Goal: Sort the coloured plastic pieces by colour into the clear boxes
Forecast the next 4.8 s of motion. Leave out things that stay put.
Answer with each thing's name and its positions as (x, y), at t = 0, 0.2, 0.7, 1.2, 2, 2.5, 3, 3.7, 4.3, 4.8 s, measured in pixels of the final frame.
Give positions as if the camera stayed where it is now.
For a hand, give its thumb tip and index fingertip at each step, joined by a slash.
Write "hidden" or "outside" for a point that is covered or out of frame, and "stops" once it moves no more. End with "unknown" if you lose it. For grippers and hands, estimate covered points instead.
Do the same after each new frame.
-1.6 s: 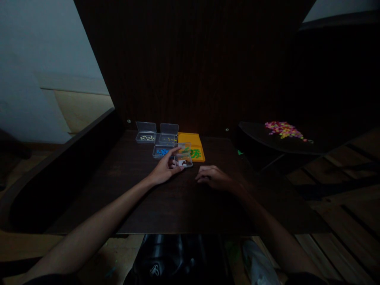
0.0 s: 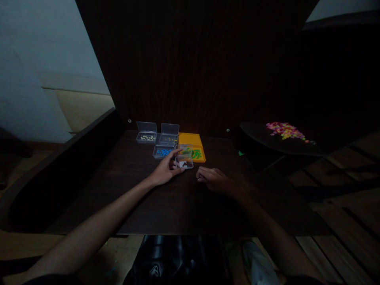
clear lidded box with white and brown pieces: (185, 161) (185, 161) (185, 161) (185, 162) (185, 161) (190, 168) (192, 169) (188, 164) (184, 161) (185, 160)
left hand: (185, 170)/(182, 151) (185, 171)/(182, 151) (186, 171)/(183, 151) (186, 172)/(184, 152) (186, 171)/(184, 152) (194, 181)/(194, 159) (195, 182)/(196, 160) (188, 174)/(187, 154) (185, 170)/(183, 151) (185, 171)/(183, 151)
right hand: (200, 179)/(199, 181) (201, 179)/(199, 181) (200, 177)/(198, 179) (200, 176)/(198, 179) (200, 171)/(199, 175) (195, 170)/(193, 174) (192, 173)/(188, 174) (199, 179)/(195, 178) (196, 183)/(194, 183) (202, 183)/(198, 185)

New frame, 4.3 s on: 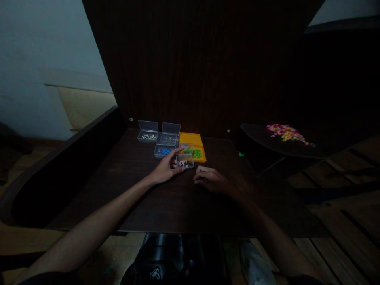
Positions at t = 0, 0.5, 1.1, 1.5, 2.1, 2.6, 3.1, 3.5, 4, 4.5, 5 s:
clear lidded box with white and brown pieces: (185, 160) (185, 160) (193, 168) (193, 169) (192, 167) (187, 161) stops
left hand: (186, 169)/(184, 150) (186, 170)/(184, 151) (194, 180)/(195, 159) (196, 181)/(196, 160) (195, 179)/(194, 157) (188, 171)/(185, 152) stops
right hand: (196, 182)/(194, 182) (202, 182)/(198, 184) (200, 170)/(198, 172) (196, 170)/(195, 171) (199, 170)/(191, 166) (195, 194)/(196, 184) (198, 189)/(196, 186) (200, 187)/(195, 180) (199, 184)/(195, 182) (200, 183)/(199, 183) (200, 179)/(197, 181)

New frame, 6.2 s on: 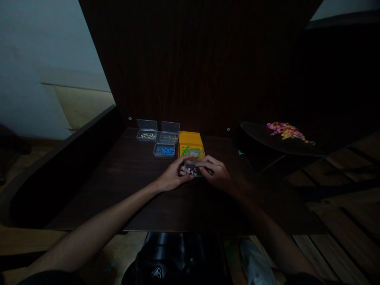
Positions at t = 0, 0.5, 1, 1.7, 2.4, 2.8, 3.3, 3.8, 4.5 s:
clear lidded box with white and brown pieces: (192, 167) (190, 164) (184, 157) (184, 159) (192, 167) (192, 166) (184, 158) (186, 160) (189, 163)
left hand: (194, 179)/(193, 157) (191, 174)/(189, 154) (186, 167)/(182, 149) (186, 168)/(183, 150) (194, 178)/(194, 158) (193, 177)/(192, 156) (186, 167)/(183, 150) (187, 170)/(185, 151) (190, 174)/(189, 154)
right hand: (201, 168)/(195, 168) (202, 172)/(195, 170) (196, 182)/(191, 178) (195, 180)/(194, 182) (197, 168)/(195, 168) (201, 167)/(195, 167) (195, 181)/(190, 179) (197, 175)/(196, 174) (201, 171)/(198, 171)

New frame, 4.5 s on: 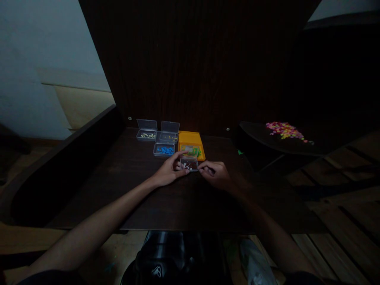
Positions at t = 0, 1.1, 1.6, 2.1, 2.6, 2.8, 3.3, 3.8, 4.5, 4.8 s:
left hand: (190, 173)/(188, 153) (187, 169)/(184, 151) (196, 179)/(196, 159) (192, 172)/(190, 154) (186, 164)/(181, 149) (187, 165)/(183, 150) (186, 166)/(183, 150) (187, 167)/(184, 151) (188, 168)/(185, 151) (190, 171)/(187, 152)
right hand: (200, 171)/(198, 171) (194, 179)/(194, 181) (193, 168)/(190, 168) (197, 171)/(193, 170) (188, 190)/(189, 185) (188, 189)/(189, 186) (189, 184)/(188, 185) (191, 173)/(191, 174) (193, 157)/(191, 159) (188, 163)/(185, 163)

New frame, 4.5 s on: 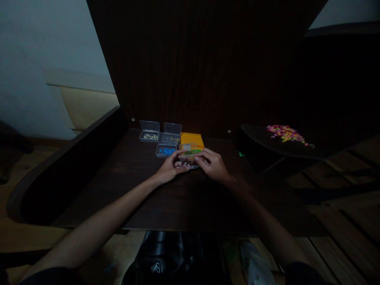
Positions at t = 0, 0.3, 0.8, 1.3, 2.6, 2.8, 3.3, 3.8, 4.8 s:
right hand: (196, 159)/(193, 160) (190, 165)/(187, 164) (186, 168)/(183, 168) (187, 168)/(186, 172) (186, 165)/(185, 167) (186, 165)/(184, 168) (188, 163)/(184, 164) (190, 165)/(182, 166) (187, 166)/(185, 166)

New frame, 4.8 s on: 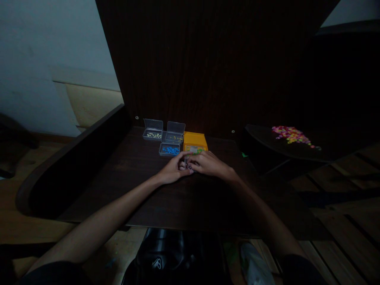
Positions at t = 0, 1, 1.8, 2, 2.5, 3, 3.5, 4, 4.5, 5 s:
clear lidded box with white and brown pieces: (190, 162) (189, 157) (190, 158) (190, 158) (190, 162) (190, 162) (190, 161) (189, 161) (185, 155) (187, 156)
left hand: (194, 173)/(193, 154) (191, 168)/(189, 151) (191, 168)/(189, 151) (191, 168)/(189, 151) (193, 171)/(191, 154) (193, 171)/(192, 154) (193, 170)/(191, 153) (192, 170)/(190, 152) (188, 164)/(186, 148) (189, 166)/(187, 149)
right hand: (191, 165)/(188, 165) (200, 186)/(197, 183) (196, 184)/(195, 186) (197, 179)/(194, 180) (192, 162)/(187, 161) (193, 162)/(186, 159) (197, 162)/(186, 159) (201, 163)/(189, 159) (190, 189)/(187, 183) (195, 177)/(195, 176)

